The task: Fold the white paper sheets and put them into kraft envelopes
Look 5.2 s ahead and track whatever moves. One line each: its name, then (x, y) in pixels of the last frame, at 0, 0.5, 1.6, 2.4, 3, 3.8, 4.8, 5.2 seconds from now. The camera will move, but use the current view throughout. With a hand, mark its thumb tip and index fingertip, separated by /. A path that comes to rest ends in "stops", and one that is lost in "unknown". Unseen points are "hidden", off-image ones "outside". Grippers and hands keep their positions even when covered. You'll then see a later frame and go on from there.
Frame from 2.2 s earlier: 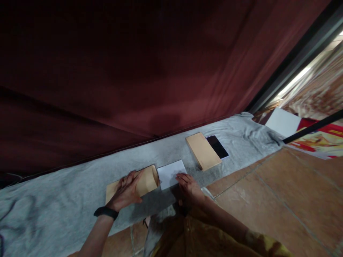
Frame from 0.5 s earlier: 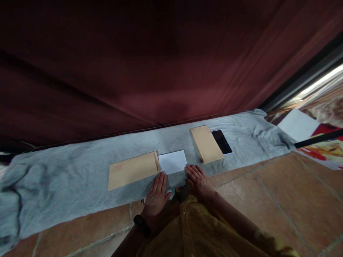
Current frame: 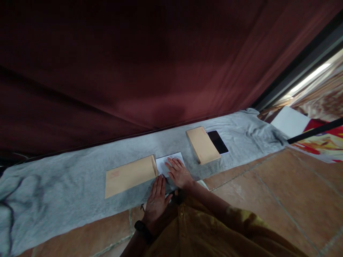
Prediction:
left hand: (170, 193)/(165, 179) (170, 193)/(164, 179) (175, 192)/(173, 177) (172, 191)/(167, 177) (172, 191)/(167, 180) (171, 191)/(168, 179) (173, 187)/(173, 175) (174, 188)/(174, 175)
right hand: (169, 174)/(166, 164) (174, 169)/(173, 159) (175, 183)/(170, 173) (185, 182)/(180, 172) (161, 179)/(157, 172) (163, 180)/(160, 170) (188, 178)/(184, 169) (180, 184)/(176, 174)

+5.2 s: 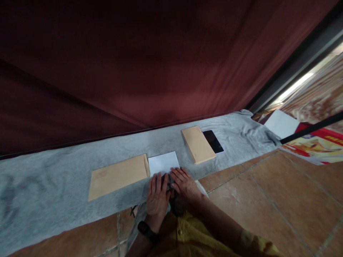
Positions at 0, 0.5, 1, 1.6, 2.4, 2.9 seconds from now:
folded white paper sheet: (164, 164) (163, 164) (163, 164) (164, 164) (171, 162) (170, 163)
left hand: (166, 189)/(167, 174) (166, 192)/(160, 177) (166, 192)/(158, 177) (163, 193)/(159, 178) (166, 187)/(170, 172) (169, 180)/(169, 168)
right hand: (173, 184)/(169, 174) (180, 182)/(176, 171) (180, 165)/(179, 161) (179, 165)/(179, 162) (178, 171)/(177, 172) (178, 176)/(177, 182)

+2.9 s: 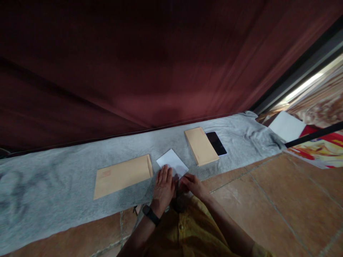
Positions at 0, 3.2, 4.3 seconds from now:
kraft envelope: (124, 176) (138, 174) (133, 174)
left hand: (172, 181)/(172, 169) (147, 184)/(148, 157) (138, 185)/(141, 158)

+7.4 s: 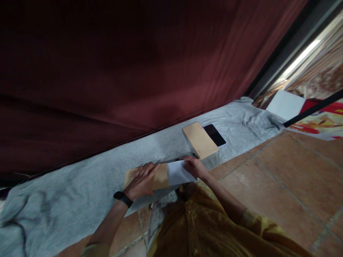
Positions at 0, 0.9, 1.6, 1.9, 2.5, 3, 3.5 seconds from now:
kraft envelope: (147, 178) (153, 169) (154, 171) (154, 170) (156, 169) stops
left hand: (151, 192)/(158, 165) (158, 184)/(163, 159) (146, 168)/(142, 159) stops

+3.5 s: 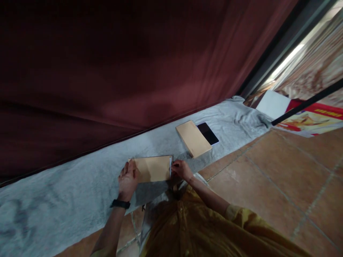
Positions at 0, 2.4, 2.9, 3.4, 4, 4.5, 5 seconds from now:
kraft envelope: (150, 169) (149, 170) (154, 169) (162, 156) stops
left hand: (136, 170)/(132, 161) (133, 177)/(124, 170) unknown
right hand: (173, 168)/(170, 169) (172, 158)/(169, 155) (173, 159)/(173, 162) (177, 165)/(180, 167) (181, 173)/(177, 169) (179, 169)/(178, 169) (179, 168)/(179, 168)

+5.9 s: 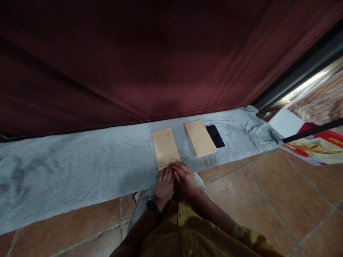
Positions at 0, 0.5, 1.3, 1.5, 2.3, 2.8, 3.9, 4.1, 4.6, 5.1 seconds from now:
left hand: (172, 183)/(176, 169) (170, 182)/(173, 167) (169, 183)/(168, 169) (169, 182)/(168, 169) (168, 183)/(167, 169) (167, 184)/(163, 169) (163, 184)/(162, 170) (164, 183)/(162, 170) (161, 167)/(155, 164) (161, 166)/(158, 164)
right hand: (176, 173)/(171, 167) (175, 177)/(172, 166) (180, 175)/(177, 164) (180, 175)/(178, 164) (176, 177)/(174, 166) (181, 175)/(179, 164) (167, 181)/(166, 169) (171, 178)/(170, 166) stops

